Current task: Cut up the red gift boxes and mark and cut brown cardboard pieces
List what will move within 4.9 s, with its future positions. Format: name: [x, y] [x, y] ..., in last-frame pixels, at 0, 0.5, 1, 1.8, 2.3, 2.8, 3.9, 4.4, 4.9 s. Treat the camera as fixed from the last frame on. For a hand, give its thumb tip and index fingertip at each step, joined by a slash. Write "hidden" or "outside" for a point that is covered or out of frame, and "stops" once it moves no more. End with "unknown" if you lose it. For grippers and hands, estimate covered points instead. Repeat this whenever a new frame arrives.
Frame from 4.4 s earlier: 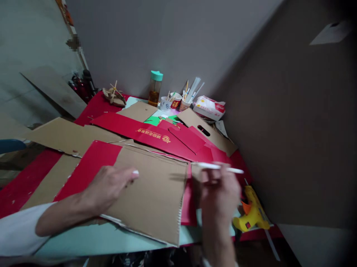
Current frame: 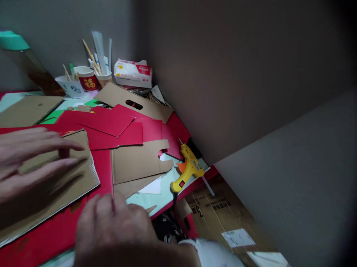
white pen: [150, 210] [101, 265] outside [139, 244] [148, 227] [150, 220] [103, 118] [104, 144] [91, 125]
brown cardboard sheet with torn edge: [23, 189] [19, 177] [15, 176] [22, 177] [2, 186] outside hidden hidden hidden
large red gift box panel with gold logo: [61, 226] [61, 226] [61, 226] [61, 226] [40, 247] outside hidden hidden hidden
long red strip with gold lettering: [39, 131] [39, 131] [39, 131] [39, 131] [39, 131] [39, 131] outside [12, 124] [12, 124]
long brown cardboard strip with notch: [138, 162] [138, 162] [138, 162] [138, 162] [138, 162] [138, 162] [138, 162] outside outside
small red cardboard piece: [110, 121] [110, 121] [110, 121] [110, 121] [110, 121] [110, 121] [80, 105] [74, 105] [74, 105]
right hand: [92, 222]/[95, 200] [114, 223]/[118, 208] [119, 227]/[121, 207] [148, 212]/[148, 198] [150, 208]/[147, 191] [152, 199]/[146, 184] [100, 115]/[103, 116] [98, 157]/[97, 142] [84, 137]/[90, 132]

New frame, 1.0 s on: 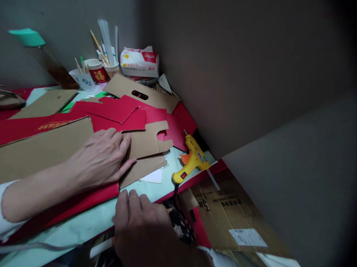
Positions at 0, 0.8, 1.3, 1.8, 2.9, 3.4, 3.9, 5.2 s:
white pen: [105, 246] [137, 226] [147, 213] [148, 206] [109, 108] [109, 133] [97, 114] [120, 102]
brown cardboard sheet with torn edge: [39, 157] [44, 159] [27, 164] [7, 191] hidden hidden hidden [18, 191]
large red gift box panel with gold logo: [73, 208] [73, 208] [55, 216] [31, 263] hidden hidden hidden outside
long red strip with gold lettering: [39, 126] [39, 126] [39, 126] [39, 126] [25, 114] [33, 113] [33, 113] [70, 110]
long brown cardboard strip with notch: [144, 142] [144, 142] [144, 142] [144, 142] [144, 142] [25, 140] outside outside
plain red cardboard panel: [127, 121] [127, 121] [127, 121] [127, 121] [127, 121] [127, 121] hidden [102, 108]
small red cardboard piece: [114, 109] [114, 109] [114, 109] [114, 109] [87, 95] [80, 94] [80, 94] hidden
red panel with handle slot: [165, 125] [165, 125] [165, 125] [165, 125] [165, 125] [165, 125] [165, 125] [167, 132]
left hand: [135, 155]/[127, 141] [136, 163]/[130, 159] [120, 167]/[112, 172] [103, 207]/[99, 216] unknown
right hand: [120, 209]/[123, 191] [148, 199]/[148, 186] [151, 196]/[148, 179] [152, 186]/[147, 172] [106, 105]/[109, 106] [104, 144]/[104, 131] [91, 126]/[97, 121] [122, 102]/[125, 103]

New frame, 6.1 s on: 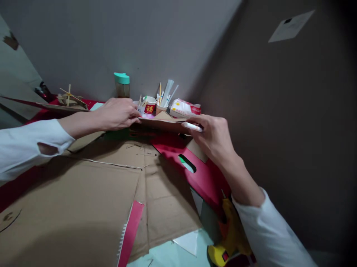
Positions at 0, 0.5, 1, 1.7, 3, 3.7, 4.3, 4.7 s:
white pen: [194, 128] [146, 192] [160, 189] [159, 183] [142, 152] [149, 150] [153, 129] [139, 134]
long red strip with gold lettering: [56, 107] [58, 106] [63, 107] [43, 100] [59, 98] stops
long brown cardboard strip with notch: [139, 121] [145, 120] [145, 117] [146, 116] [146, 105] stops
red panel with handle slot: [190, 167] [190, 167] [190, 167] [190, 167] [190, 167] [186, 153] [179, 163] [186, 148]
left hand: [139, 119]/[139, 120] [144, 113]/[140, 115] [143, 111]/[135, 114] [143, 107]/[137, 110] [129, 102]/[132, 106] [129, 103]/[132, 106] stops
right hand: [187, 125]/[184, 125] [153, 183]/[147, 170] [169, 182]/[164, 175] [170, 179]/[161, 179] [144, 150]/[141, 149] [151, 146]/[148, 148] [156, 128]/[153, 127] [138, 141]/[141, 135]

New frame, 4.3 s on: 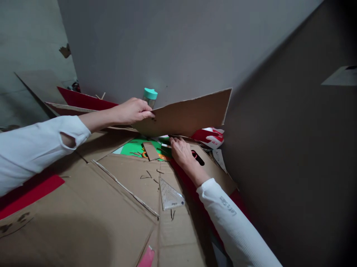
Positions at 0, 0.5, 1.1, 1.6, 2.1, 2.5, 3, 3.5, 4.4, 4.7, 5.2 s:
white pen: [168, 146] [154, 149] [177, 149] [167, 148] [181, 144] [240, 150] [262, 132] [165, 226] [189, 179] [188, 176] [167, 216]
long red strip with gold lettering: [89, 102] [90, 101] [90, 101] [90, 100] [91, 101] [91, 100] [90, 100] [104, 101] [95, 100] [91, 100] [97, 101]
long brown cardboard strip with notch: [167, 119] [167, 119] [167, 117] [165, 117] [166, 116] [163, 115] [160, 114] [161, 113] [163, 108] stops
red panel with handle slot: [192, 193] [204, 177] [202, 195] [197, 197] [200, 192] [221, 200] [234, 225] stops
red-handled scissors: hidden hidden hidden hidden [180, 138] [203, 139] [229, 129] [207, 202] [221, 190] stops
clear triangle ruler: [169, 196] [169, 196] [169, 196] [169, 196] [169, 196] [169, 196] [169, 196] [169, 196] [169, 196] [187, 187] [171, 188]
small brown cardboard rectangle: [151, 151] [148, 149] [167, 187] [167, 187] [167, 187] [167, 187] [167, 187] [167, 187] [169, 183] [174, 180] [175, 183]
left hand: [153, 115]/[152, 119] [153, 115]/[152, 119] [152, 114]/[151, 118] [151, 114]/[150, 118] [152, 115]/[150, 119] [151, 115]/[146, 120] [147, 115]/[144, 117] [148, 114]/[143, 117] stops
right hand: [172, 146]/[169, 144] [151, 157]/[155, 151] [179, 151]/[175, 151] [169, 150]/[169, 146] [184, 145]/[181, 141] [219, 140]/[218, 139] [244, 127]/[238, 126] [177, 208]/[174, 204] [190, 182]/[193, 177] [194, 180]/[193, 172] [181, 208]/[175, 195]

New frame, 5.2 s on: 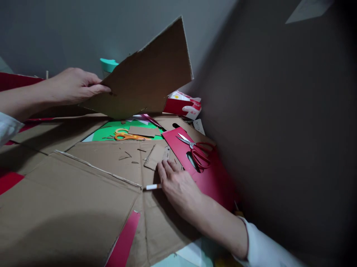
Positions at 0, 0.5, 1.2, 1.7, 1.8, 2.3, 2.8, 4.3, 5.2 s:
white pen: [155, 187] [162, 171] [160, 176] [154, 183] [153, 186] [152, 190] [152, 189] [179, 167] outside
brown cardboard sheet with torn edge: [64, 215] [64, 215] [64, 215] [64, 215] [64, 215] [64, 215] [64, 215] outside outside
large red gift box panel with gold logo: [124, 241] [124, 241] [124, 241] [124, 241] [124, 241] hidden hidden outside outside
long red strip with gold lettering: [22, 82] [22, 100] [80, 138] stops
long brown cardboard strip with notch: [134, 82] [127, 115] [101, 116] stops
red panel with handle slot: [201, 169] [201, 169] [201, 169] [201, 169] [201, 169] [201, 169] [201, 169] [209, 203] [214, 189]
clear triangle ruler: [167, 154] [167, 154] [167, 154] [167, 154] [167, 154] [167, 154] [167, 154] hidden outside
small brown cardboard rectangle: [157, 158] [149, 188] [149, 188] [149, 188] [149, 188] [149, 188] [149, 188] [159, 174] hidden
left hand: [108, 90]/[106, 94] [124, 119]/[121, 116] [93, 148]/[102, 153] [114, 143]/[116, 143] [123, 124]/[122, 127] [138, 86]/[137, 88] [134, 90]/[132, 89] outside outside
right hand: [166, 178]/[160, 169] [171, 166]/[166, 164] [165, 176]/[165, 173] [160, 179]/[160, 177] [161, 180]/[161, 178] [162, 182]/[160, 180] [163, 181]/[160, 177] [185, 162]/[187, 163] outside

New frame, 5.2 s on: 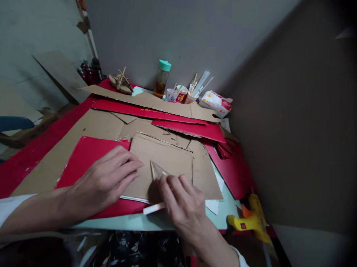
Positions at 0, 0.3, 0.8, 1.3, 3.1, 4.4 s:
white pen: [157, 208] [169, 214] [182, 217] [185, 217] [164, 146] [221, 147]
large red gift box panel with gold logo: [95, 167] [101, 163] [101, 163] [101, 163] [123, 178] [185, 115]
left hand: [136, 173]/[147, 173] [141, 191]/[162, 184] [132, 181]/[154, 182] [149, 188]/[156, 172] unknown
right hand: [165, 186]/[161, 177] [163, 198]/[166, 178] [183, 206]/[179, 182] [182, 206]/[180, 184] [160, 169]/[164, 151] [222, 136]/[217, 140]

